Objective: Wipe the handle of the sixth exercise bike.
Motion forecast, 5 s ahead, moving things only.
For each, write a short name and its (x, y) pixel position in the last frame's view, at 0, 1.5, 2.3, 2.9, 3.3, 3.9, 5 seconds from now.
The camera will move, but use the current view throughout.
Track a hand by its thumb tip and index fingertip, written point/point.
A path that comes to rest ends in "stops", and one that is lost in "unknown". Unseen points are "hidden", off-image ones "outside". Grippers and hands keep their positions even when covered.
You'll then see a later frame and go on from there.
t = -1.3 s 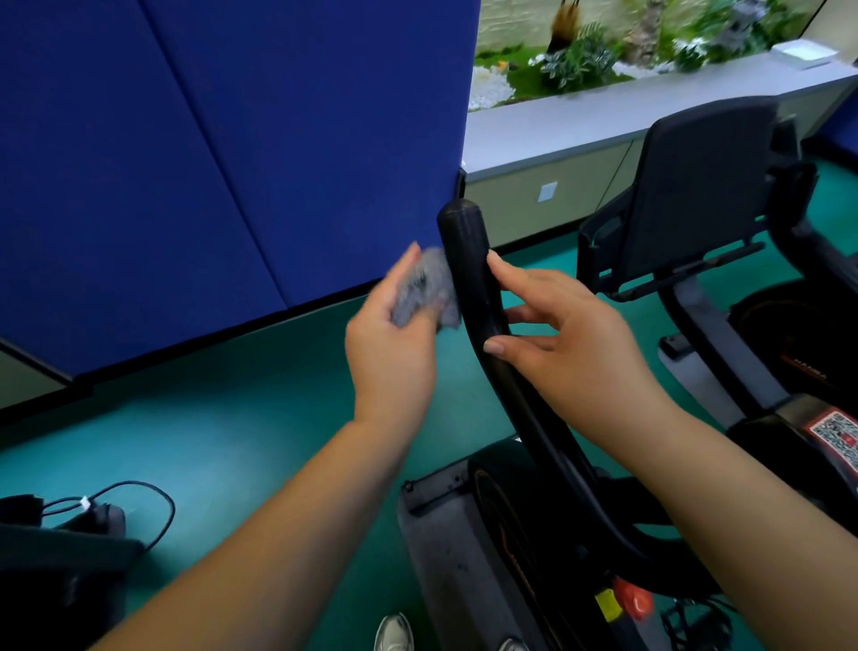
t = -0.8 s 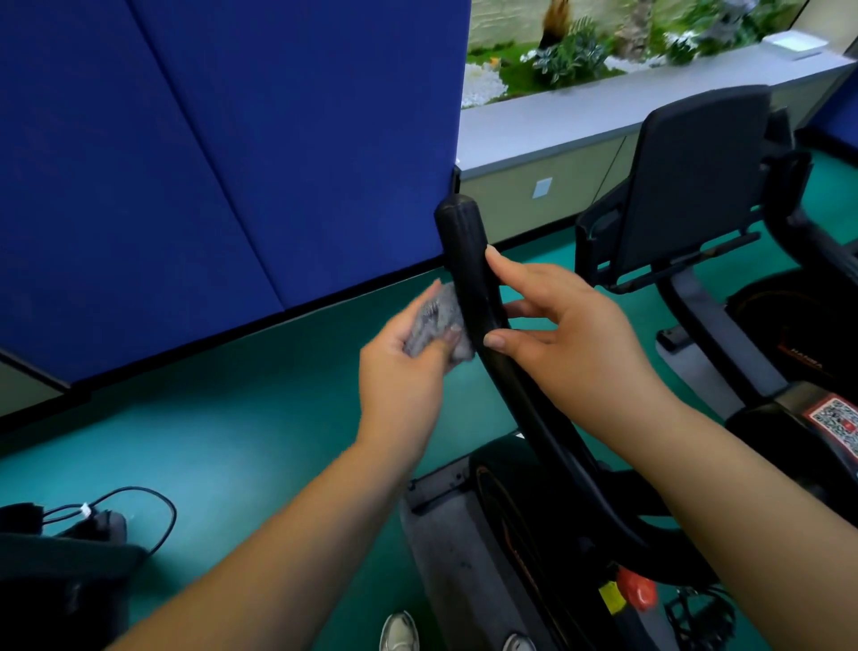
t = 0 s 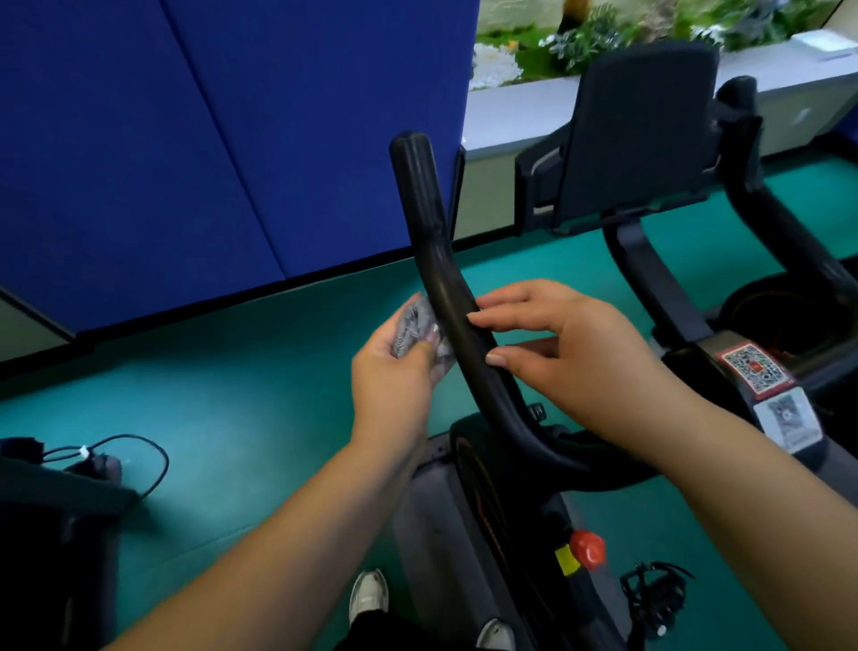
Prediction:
gray rag: (418, 330) (678, 480) (581, 406) (710, 387) (573, 425) (454, 264) (402, 233)
left hand: (437, 334)/(434, 298) (691, 458)/(696, 445) (555, 431)/(592, 382) (700, 407)/(725, 366) (513, 449)/(587, 433) (455, 268)/(464, 255) (388, 256)/(409, 213)
right hand: (488, 352)/(463, 313) (704, 458)/(671, 419) (693, 459)/(673, 415) (710, 484)/(724, 324) (684, 495)/(663, 394) (530, 431)/(510, 365) (473, 329)/(461, 300)

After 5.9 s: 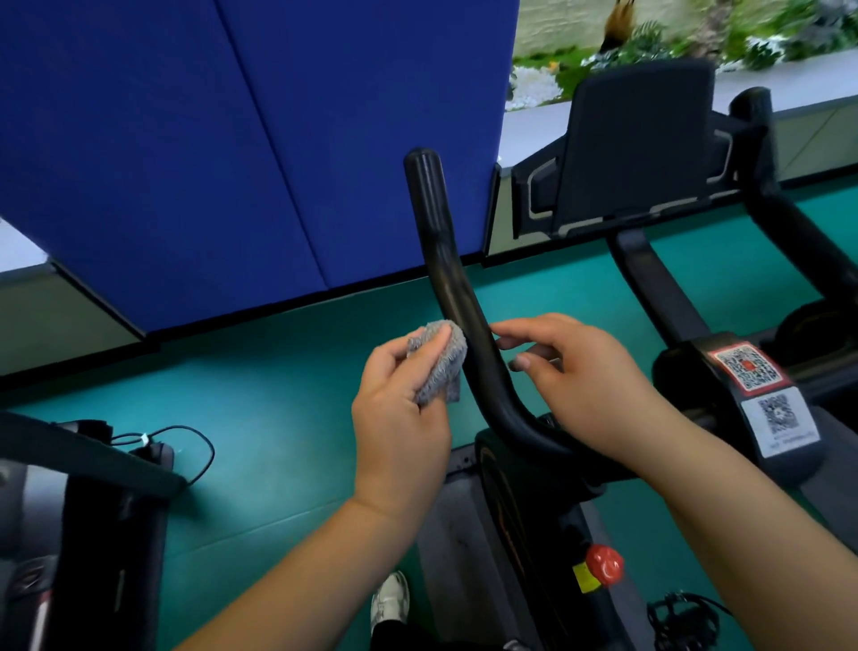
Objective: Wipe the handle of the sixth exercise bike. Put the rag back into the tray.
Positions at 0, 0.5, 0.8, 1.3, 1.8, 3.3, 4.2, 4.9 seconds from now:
gray rag: (440, 360) (527, 488) (383, 484) (196, 484) (161, 403) (379, 205) (519, 166) (634, 142)
left hand: (433, 380)/(443, 327) (522, 509)/(537, 449) (391, 488)/(401, 443) (202, 486)/(188, 461) (156, 408)/(152, 381) (313, 201)/(326, 189) (471, 146)/(483, 142) (586, 122)/(602, 115)
right hand: (522, 354)/(485, 327) (570, 398)/(527, 377) (565, 421)/(528, 398) (343, 453)/(321, 421) (272, 384)/(273, 356) (375, 201)/(385, 200) (508, 168)/(519, 166) (625, 142)/(636, 142)

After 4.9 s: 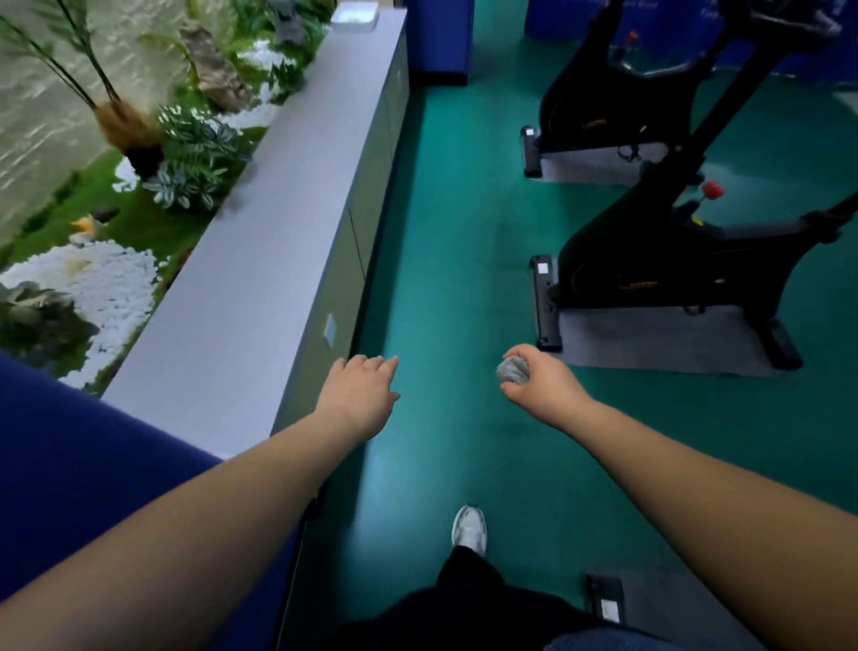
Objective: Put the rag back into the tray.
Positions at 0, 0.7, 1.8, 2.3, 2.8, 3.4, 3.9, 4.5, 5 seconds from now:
gray rag: (512, 369) (503, 201) (495, 59) (483, 17) outside outside outside outside outside
left hand: (397, 386)/(392, 349) (413, 213)/(410, 196) (435, 72)/(429, 65) (428, 31)/(426, 23) outside outside outside outside outside
right hand: (507, 383)/(506, 363) (498, 208)/(498, 197) (493, 61)/(492, 59) (481, 19)/(481, 17) outside outside outside outside outside

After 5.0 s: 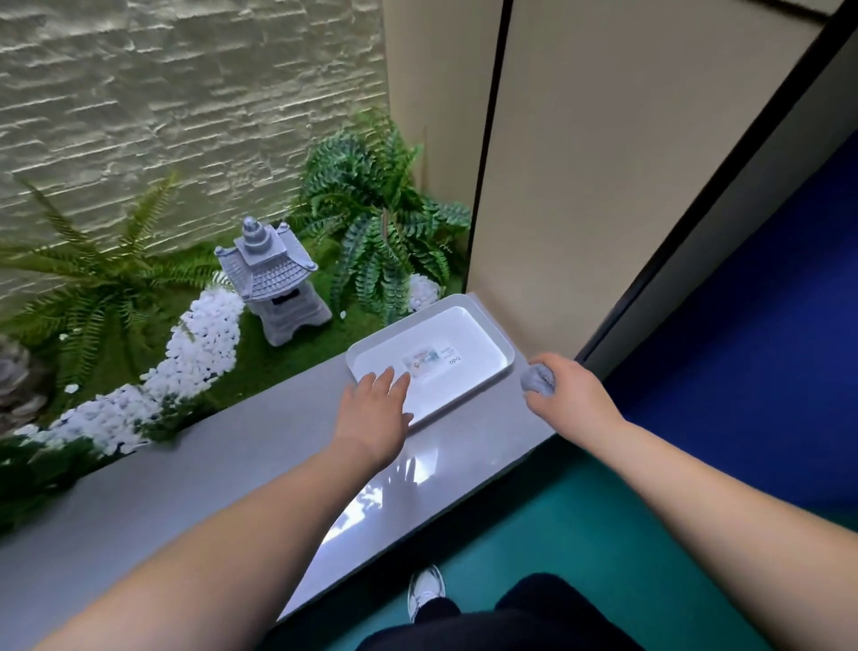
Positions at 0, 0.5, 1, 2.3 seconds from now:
gray rag: (538, 380) (469, 318) (429, 322) (426, 353)
left hand: (408, 406)/(404, 367) (392, 361)/(379, 334) (430, 335)/(417, 312) (392, 388)/(387, 373)
right hand: (543, 391)/(535, 378) (461, 331)/(454, 312) (420, 294)/(412, 314) (427, 354)/(433, 350)

